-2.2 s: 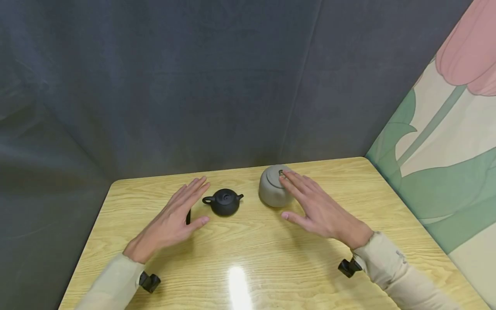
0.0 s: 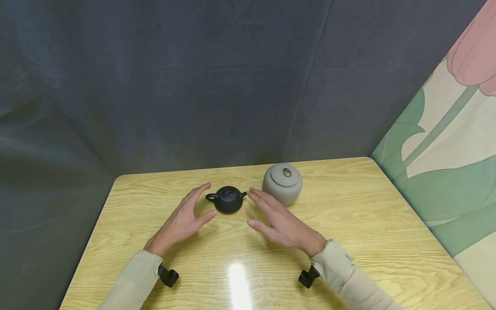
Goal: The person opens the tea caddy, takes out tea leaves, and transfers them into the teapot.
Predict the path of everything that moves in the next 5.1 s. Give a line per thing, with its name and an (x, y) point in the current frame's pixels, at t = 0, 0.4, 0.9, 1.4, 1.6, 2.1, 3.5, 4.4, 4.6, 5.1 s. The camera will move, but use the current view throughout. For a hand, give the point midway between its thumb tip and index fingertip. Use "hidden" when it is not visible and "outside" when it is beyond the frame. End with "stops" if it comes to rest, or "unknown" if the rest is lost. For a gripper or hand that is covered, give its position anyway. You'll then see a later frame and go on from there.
left hand: (219, 197) (222, 195) (226, 192) (229, 193) (231, 193) stops
right hand: (255, 206) (252, 204) (251, 202) (252, 199) (251, 197) (250, 196) (242, 198) stops

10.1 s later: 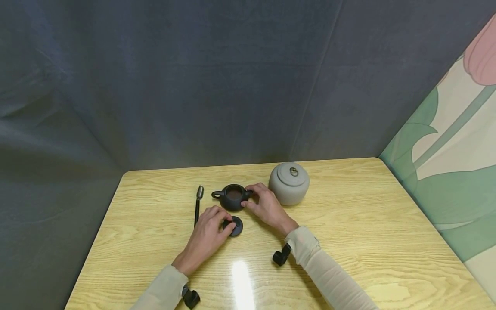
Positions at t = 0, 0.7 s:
left hand: (239, 224) (236, 213)

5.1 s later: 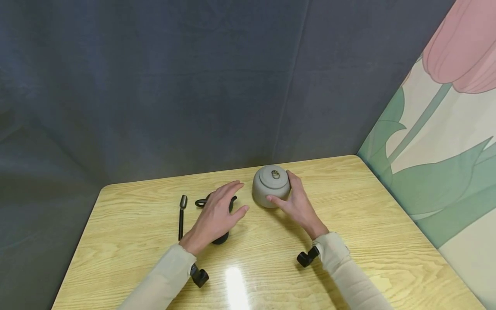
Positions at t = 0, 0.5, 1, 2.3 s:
left hand: (251, 195) (259, 188) (269, 178) (285, 179)

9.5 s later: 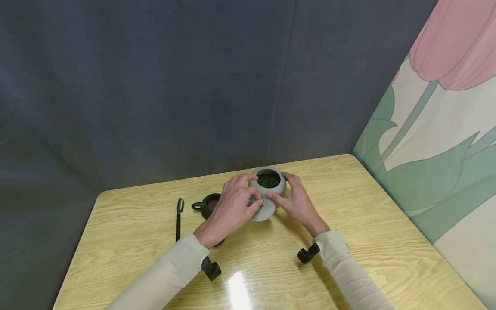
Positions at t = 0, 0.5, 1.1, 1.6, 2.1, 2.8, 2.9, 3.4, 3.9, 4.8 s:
gray tea caddy lid with metal ring: (261, 208) (264, 220) (269, 229) (274, 232) (278, 234) stops
left hand: (266, 203) (270, 215) (276, 223) (281, 227) (285, 230) (287, 232) (287, 233) (285, 234) (273, 228) (225, 220)

